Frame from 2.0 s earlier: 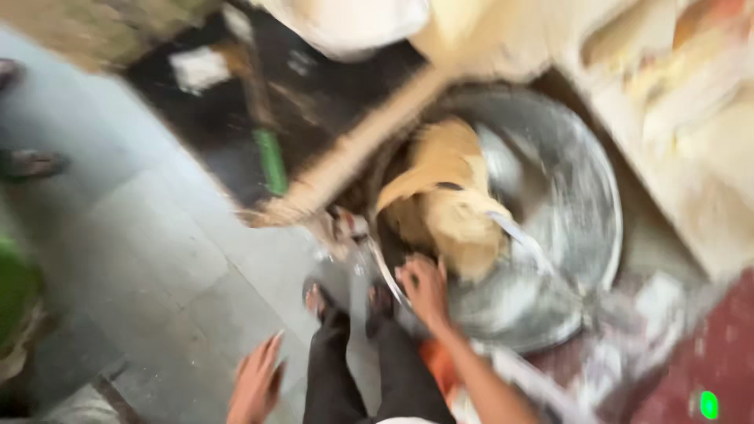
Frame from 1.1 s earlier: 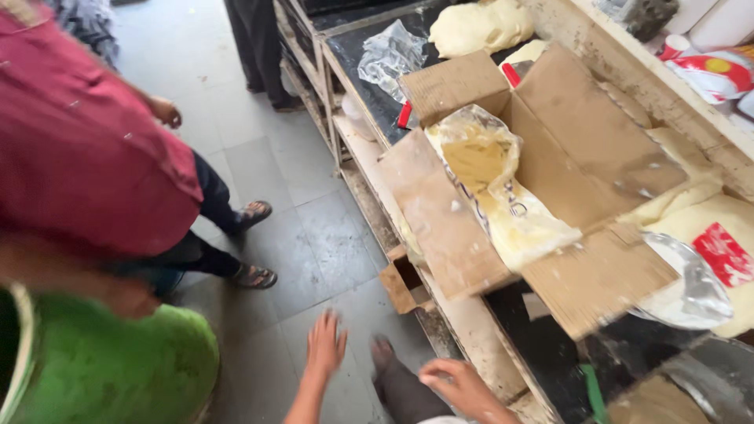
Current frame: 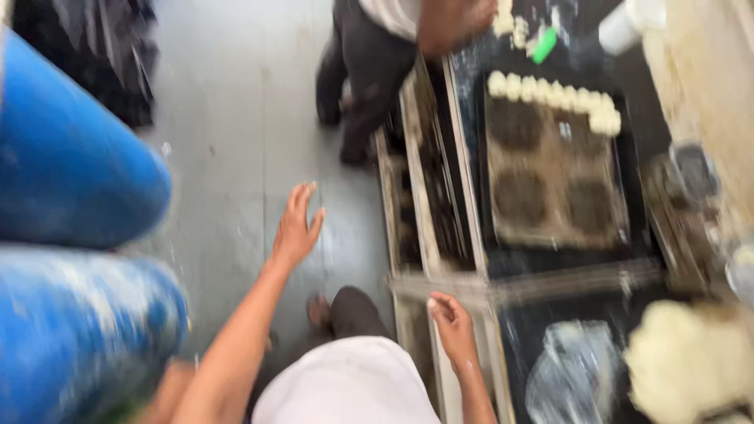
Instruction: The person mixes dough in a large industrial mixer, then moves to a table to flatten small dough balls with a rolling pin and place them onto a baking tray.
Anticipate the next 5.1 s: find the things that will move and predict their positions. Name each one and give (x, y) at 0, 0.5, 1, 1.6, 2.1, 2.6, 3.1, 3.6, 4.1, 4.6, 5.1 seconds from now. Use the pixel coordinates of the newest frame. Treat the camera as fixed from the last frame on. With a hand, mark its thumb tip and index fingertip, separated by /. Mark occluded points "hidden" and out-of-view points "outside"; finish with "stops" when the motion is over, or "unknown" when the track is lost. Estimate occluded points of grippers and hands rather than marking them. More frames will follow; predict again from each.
left hand: (322, 215)/(312, 189) (166, 31)/(153, 7) outside outside outside outside outside outside outside outside outside
right hand: (432, 312)/(432, 304) (224, 12)/(229, 17) outside outside outside outside outside outside outside outside outside

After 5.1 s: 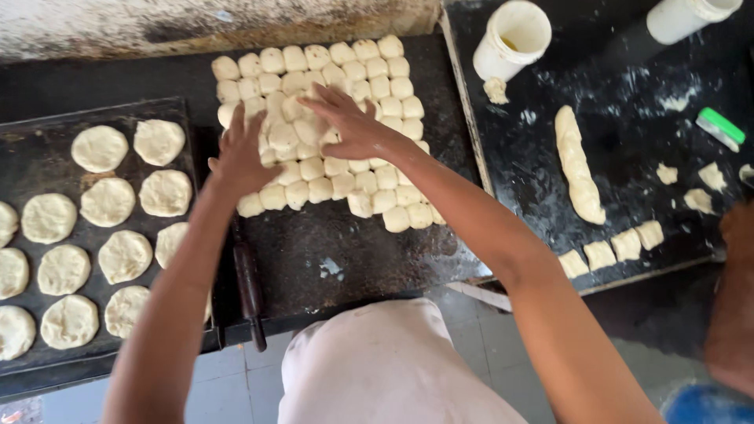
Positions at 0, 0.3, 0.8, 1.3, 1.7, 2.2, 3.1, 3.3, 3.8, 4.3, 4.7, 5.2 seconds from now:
dark wooden rolling pin: (247, 283) (247, 283) (247, 283) (243, 259) (269, 290) (270, 287) (319, 282) (276, 267) (290, 265) (301, 273) (289, 267) (277, 264)
handful of small dough balls: (403, 210) (410, 211) (386, 145) (365, 99) stops
small dough ball: hidden hidden hidden (397, 168) (347, 243) (326, 266) (327, 258) (323, 262) (100, 219) (36, 158) stops
small dough ball: hidden hidden hidden (367, 185) (367, 185) (367, 185) (367, 185) (367, 185) (367, 185) (367, 185) (366, 177) (352, 239)
left hand: (283, 172)/(264, 120) (387, 236)/(377, 196) (386, 166)/(374, 148) (272, 272)/(233, 252) (276, 306)/(261, 280) (274, 304)/(243, 289) (319, 289)/(296, 259) (288, 282)/(262, 287) (287, 287)/(269, 280) (297, 289)/(284, 270) (283, 287)/(261, 273) (283, 274)/(252, 267)
right hand: (326, 150)/(300, 102) (419, 227)/(419, 180) (397, 160)/(393, 139) (393, 174)/(380, 165) (352, 260)/(353, 228) (329, 286)/(319, 242) (338, 239)/(339, 235) (324, 256)/(328, 238) (114, 201)/(112, 202) (54, 186)/(40, 170) (321, 201)/(333, 185) (350, 249)/(348, 220)

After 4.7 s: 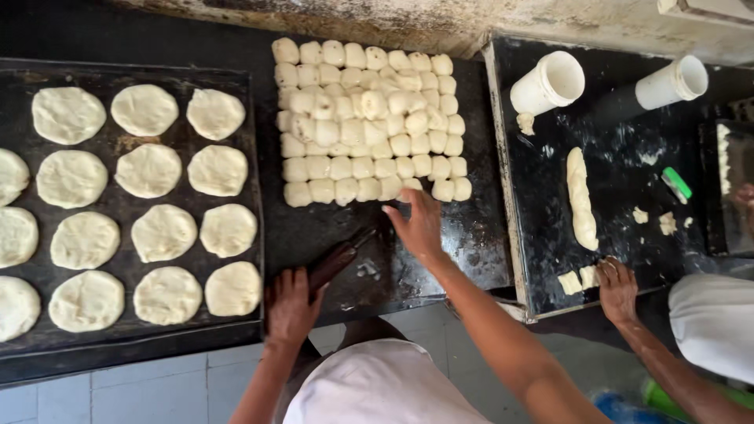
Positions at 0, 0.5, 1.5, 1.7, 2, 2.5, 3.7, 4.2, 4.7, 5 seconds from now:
dark wooden rolling pin: (328, 269) (326, 265) (370, 259) (369, 248) (316, 259) (291, 268) hidden hidden hidden outside
black baking tray of dough rounds: (118, 210) (118, 210) (118, 210) (118, 210) (118, 210) (121, 214) outside outside outside hidden
small dough ball: (68, 114) (68, 114) hidden hidden hidden hidden outside hidden hidden hidden
small dough ball: (411, 188) (385, 247) (370, 257) (370, 249) (367, 258) (30, 125) outside hidden hidden hidden
left hand: (324, 288)/(302, 273) (331, 275)/(300, 265) (376, 264)/(346, 247) (375, 256)/(349, 231) (322, 276)/(295, 268) (215, 324)/(170, 337) outside outside outside outside
right hand: (386, 207)/(401, 194) (400, 257)/(403, 229) (393, 215)/(390, 209) (394, 212)/(389, 205) (376, 258)/(381, 244) (42, 122)/(70, 131) (182, 293)/(170, 250) unknown

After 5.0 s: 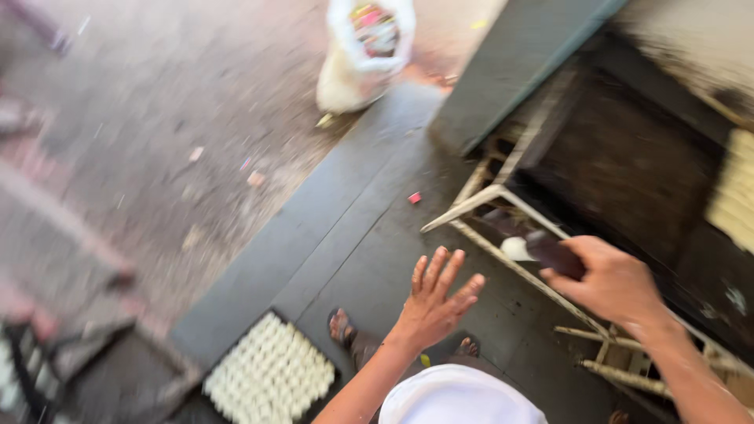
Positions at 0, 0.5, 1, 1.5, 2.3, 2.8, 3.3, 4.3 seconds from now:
dark wooden rolling pin: (556, 254) (699, 305) outside (741, 259) (740, 261) outside outside (705, 268)
small dough ball: outside outside outside outside (742, 273) outside (736, 284) (664, 243)
left hand: (462, 299)/(472, 271) (685, 326)/(661, 290) (734, 315)/(726, 285) (712, 279)/(712, 252) (710, 281)/(713, 253) (733, 283)/(728, 256) outside/(738, 253) (685, 284)/(676, 266)
right hand: (552, 274)/(566, 247) outside outside outside outside outside outside (699, 238)/(688, 238)

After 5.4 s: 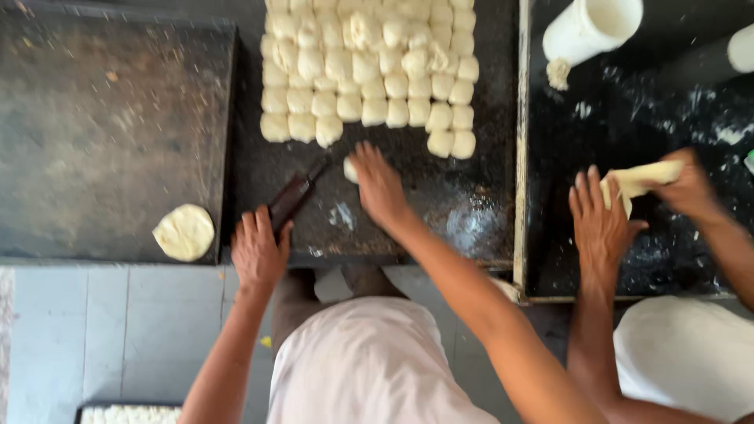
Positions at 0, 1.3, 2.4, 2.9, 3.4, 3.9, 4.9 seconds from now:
dark wooden rolling pin: (286, 203) (321, 224) (296, 208) (282, 197) (294, 182) (321, 165) (280, 210)
small dough ball: (355, 168) (345, 204) (194, 177) stops
small dough ball: (329, 131) (329, 131) (327, 124) (346, 140) (343, 189) (336, 181) (200, 127)
left hand: (291, 227)/(264, 211) (325, 240)/(303, 216) (283, 232)/(267, 208) (284, 219)/(258, 202) (306, 194)/(273, 184) (327, 178)/(296, 158) (284, 224)/(259, 202)
right hand: (360, 186)/(351, 165) (365, 191)/(365, 171) (333, 138)/(326, 124) (347, 159)/(336, 142) (321, 216)/(329, 178) (344, 145)/(344, 140) (193, 124)/(193, 127)

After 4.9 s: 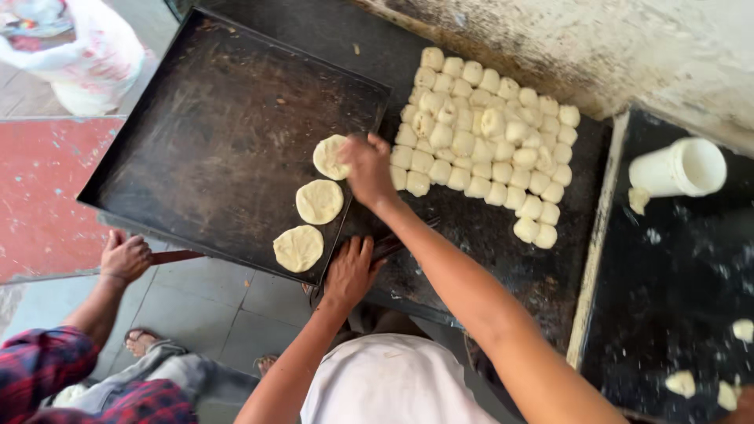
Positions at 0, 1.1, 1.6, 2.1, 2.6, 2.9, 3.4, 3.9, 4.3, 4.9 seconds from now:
dark wooden rolling pin: (383, 246) (392, 227) (428, 243) (434, 271) (374, 241) (387, 228) (394, 225) (393, 220) (403, 221) (435, 264)
small dough ball: (417, 184) (424, 244) (440, 255) (434, 244) (395, 218) (351, 106) stops
small dough ball: (397, 178) (397, 178) (397, 178) (397, 178) (397, 178) (397, 178) (424, 179) (423, 222) (446, 243) (438, 240)
left hand: (382, 259)/(367, 234) (389, 249)/(371, 229) (422, 260)/(400, 241) (431, 271)/(418, 244) (388, 248)/(370, 230) (385, 246)/(368, 225) (384, 246)/(372, 222) (389, 240)/(371, 222) (409, 238)/(384, 222) (427, 269)/(416, 242)
right hand: (343, 156)/(338, 158) (437, 249)/(428, 226) (463, 241)/(462, 228) (465, 234)/(463, 226) (402, 205)/(397, 202) (367, 114)/(351, 108) (428, 195)/(423, 177) (435, 228)/(420, 225) (434, 272)/(446, 236) (467, 228)/(468, 215)

